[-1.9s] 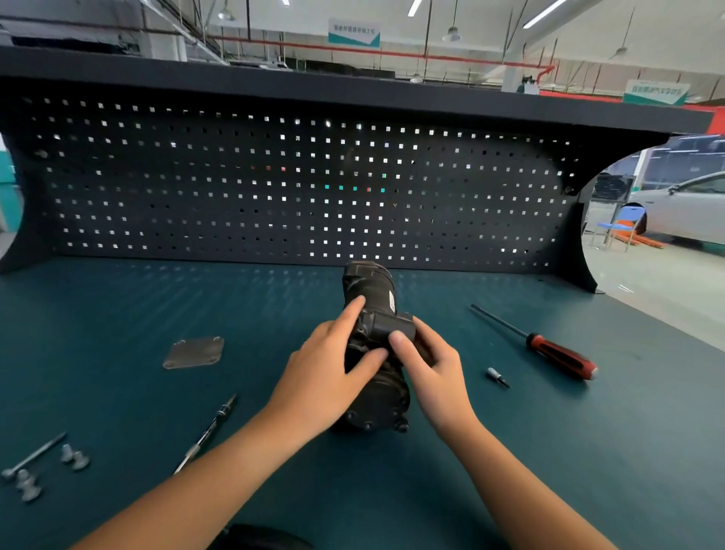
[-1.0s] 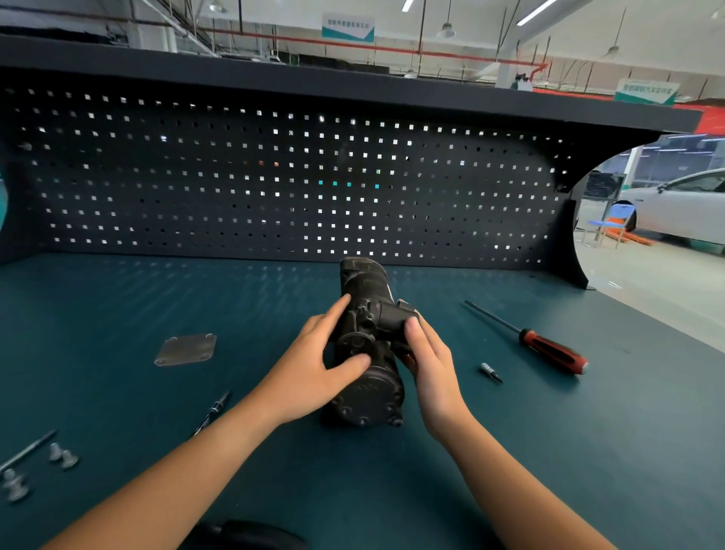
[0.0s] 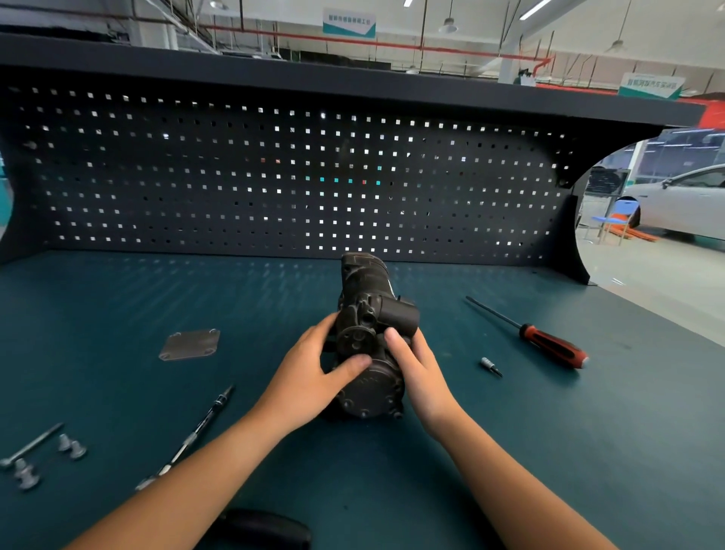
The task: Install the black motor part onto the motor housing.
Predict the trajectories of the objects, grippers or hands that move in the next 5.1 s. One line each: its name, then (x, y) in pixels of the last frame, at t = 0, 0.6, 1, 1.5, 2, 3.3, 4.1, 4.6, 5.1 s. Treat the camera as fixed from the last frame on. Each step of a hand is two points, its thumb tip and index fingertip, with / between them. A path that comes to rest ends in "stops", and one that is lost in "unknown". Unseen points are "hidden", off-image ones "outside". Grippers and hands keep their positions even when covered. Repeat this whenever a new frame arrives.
long silver bolt: (33, 445) (33, 445) (33, 445) (33, 445) hidden (233, 302) (345, 277) (346, 274) (348, 272)
left hand: (367, 354)/(355, 306) (376, 351)/(361, 309) (361, 351)/(357, 310) (368, 358)/(357, 311) (184, 351)/(200, 347) (227, 308)/(233, 295) (343, 293)/(346, 283) (348, 281)/(340, 271) (346, 273)/(340, 276)
right hand: (377, 330)/(372, 316) (385, 329)/(379, 319) (375, 337)/(374, 318) (379, 342)/(378, 314) (388, 340)/(384, 310) (374, 351)/(399, 299) (380, 336)/(383, 313) stops

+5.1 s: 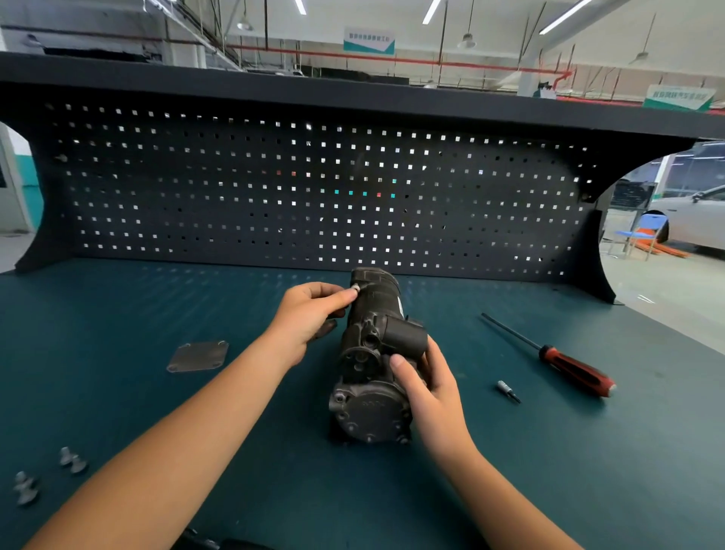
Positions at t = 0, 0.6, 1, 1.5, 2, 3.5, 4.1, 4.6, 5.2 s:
ratchet wrench with black handle: (204, 541) (211, 532) (124, 282) (218, 309) (240, 322) (325, 321) (254, 301) (259, 298) (297, 313)
left hand: (356, 289)/(349, 292) outside/(240, 537) (136, 212)/(125, 271) (224, 244)/(217, 298) (239, 255)/(237, 312) (359, 275)/(348, 321) (215, 244)/(259, 274) (222, 244)/(273, 270) (305, 265)/(322, 299)
right hand: (388, 361)/(392, 332) (388, 356)/(431, 310) (459, 272)/(463, 261) (383, 303)/(371, 293) (368, 311)/(367, 288) (381, 301)/(352, 290) (353, 368)/(377, 286) (365, 364)/(379, 285) (372, 336)/(374, 281)

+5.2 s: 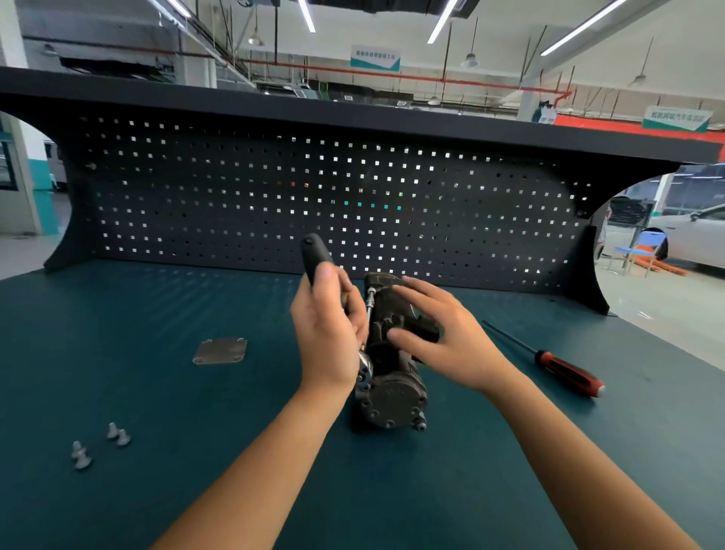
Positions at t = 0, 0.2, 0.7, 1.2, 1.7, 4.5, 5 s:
black cylindrical motor part: (390, 327) (386, 324) (377, 318) (418, 335) (418, 336) hidden (373, 328)
ratchet wrench with black handle: (336, 301) (404, 326) (442, 351) (378, 297) (404, 269) (463, 302) (465, 316)
left hand: (339, 264)/(349, 293) (446, 316)/(426, 326) (496, 362)/(456, 347) (402, 270)/(398, 297) (415, 254)/(431, 280) (515, 290)/(485, 294) (517, 307)/(477, 303)
right hand: (385, 331)/(388, 283) (394, 323)/(388, 333) (349, 296)/(387, 299) (370, 300)/(385, 300) (401, 226)/(398, 256) unknown

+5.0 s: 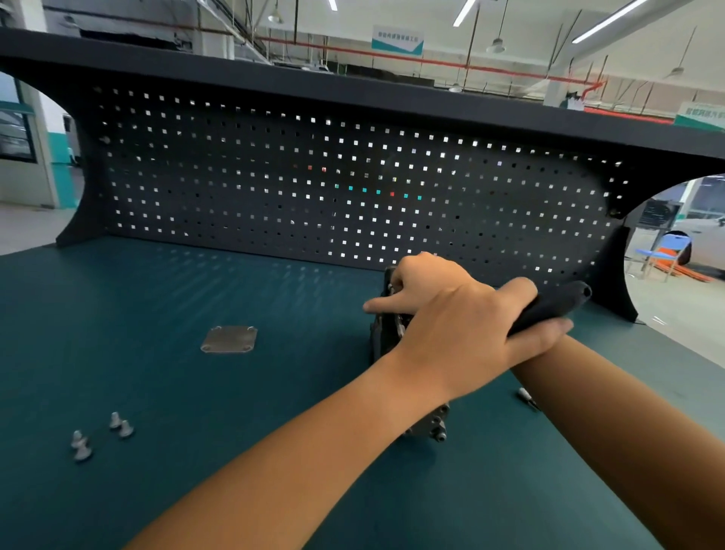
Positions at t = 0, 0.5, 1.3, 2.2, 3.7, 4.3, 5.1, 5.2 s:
black cylindrical motor part: (391, 325) (423, 335) (388, 321) (451, 345) (430, 336) (422, 335) (443, 341) (422, 334)
ratchet wrench with black handle: (504, 324) (365, 297) (472, 319) (430, 331) (390, 308) (323, 360) (426, 309) (365, 316)
left hand: (571, 320)/(519, 310) (352, 250)/(372, 277) (504, 306)/(492, 271) (457, 326)/(427, 336) (413, 283)/(419, 326) (364, 341)/(390, 359) (446, 318)/(408, 325) (402, 313)/(392, 360)
right hand: (380, 288)/(396, 284) (387, 291)/(405, 297) (385, 296)/(408, 291) (390, 290)/(399, 294) (392, 291)/(405, 295) (383, 286)/(412, 297) stops

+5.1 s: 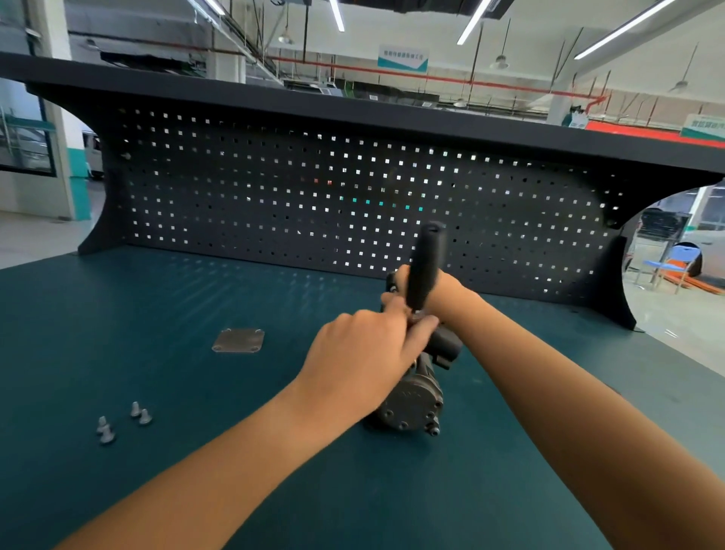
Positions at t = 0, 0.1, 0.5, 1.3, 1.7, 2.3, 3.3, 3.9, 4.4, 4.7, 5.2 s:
black cylindrical motor part: (437, 341) (418, 335) (418, 336) (419, 333) (437, 343) (426, 335) (415, 334) (443, 349) (410, 334) (438, 347) (410, 335)
ratchet wrench with black handle: (416, 306) (361, 312) (330, 322) (337, 316) (432, 320) (388, 297) (315, 317) (450, 320) (304, 340) (433, 326) (299, 340)
left hand: (432, 313)/(401, 322) (393, 308)/(385, 352) (399, 336)/(383, 350) (377, 315)/(377, 338) (437, 334)/(415, 341) (411, 308)/(394, 328) (353, 310)/(355, 340) (443, 320)/(425, 324) (338, 324)/(347, 341) (432, 333)/(418, 340) (350, 330)/(356, 341)
right hand: (387, 296)/(403, 299) (381, 293)/(408, 298) (383, 291)/(405, 300) (384, 288)/(407, 295) (389, 287)/(396, 293) (385, 291)/(401, 296) (382, 289)/(400, 295) (384, 291)/(394, 293) (376, 286)/(398, 296) (384, 291)/(395, 299) (379, 284)/(396, 295)

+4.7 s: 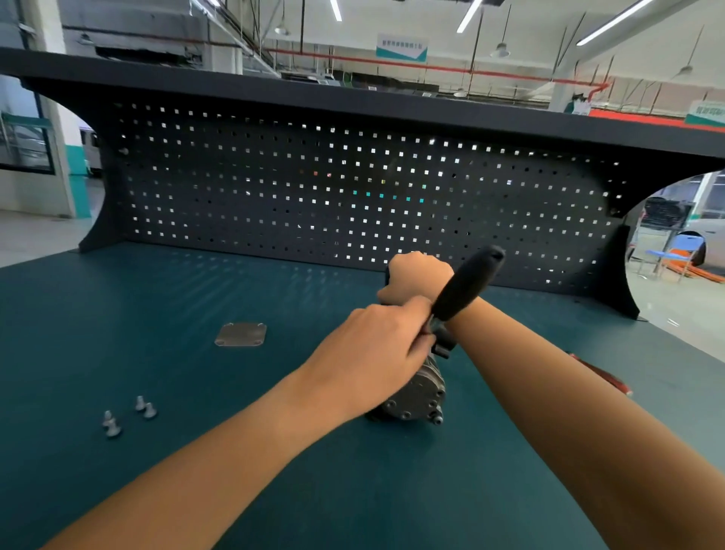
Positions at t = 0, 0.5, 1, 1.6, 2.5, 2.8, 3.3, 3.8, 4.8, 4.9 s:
black cylindrical motor part: (441, 338) (413, 327) (431, 328) (434, 331) (426, 326) (419, 326) (441, 338) (429, 328) (444, 339) (444, 339)
ratchet wrench with black handle: (436, 316) (302, 332) (423, 316) (406, 296) (393, 301) (319, 334) (438, 322) (395, 304) (448, 310) (448, 309)
left hand: (435, 323)/(421, 330) (352, 322)/(358, 332) (427, 327)/(405, 322) (422, 319)/(408, 336) (411, 320)/(401, 332) (376, 336)/(377, 344) (425, 334)/(414, 342) (408, 325)/(401, 329) (441, 322)/(421, 330) (440, 321)/(418, 331)
right hand: (386, 283)/(397, 291) (381, 275)/(398, 286) (419, 274)/(427, 287) (388, 284)/(401, 288) (382, 281)/(397, 284) (378, 285)/(403, 290) (383, 285)/(406, 286) (382, 283)/(404, 287) (385, 278)/(399, 285) (391, 278)/(400, 286)

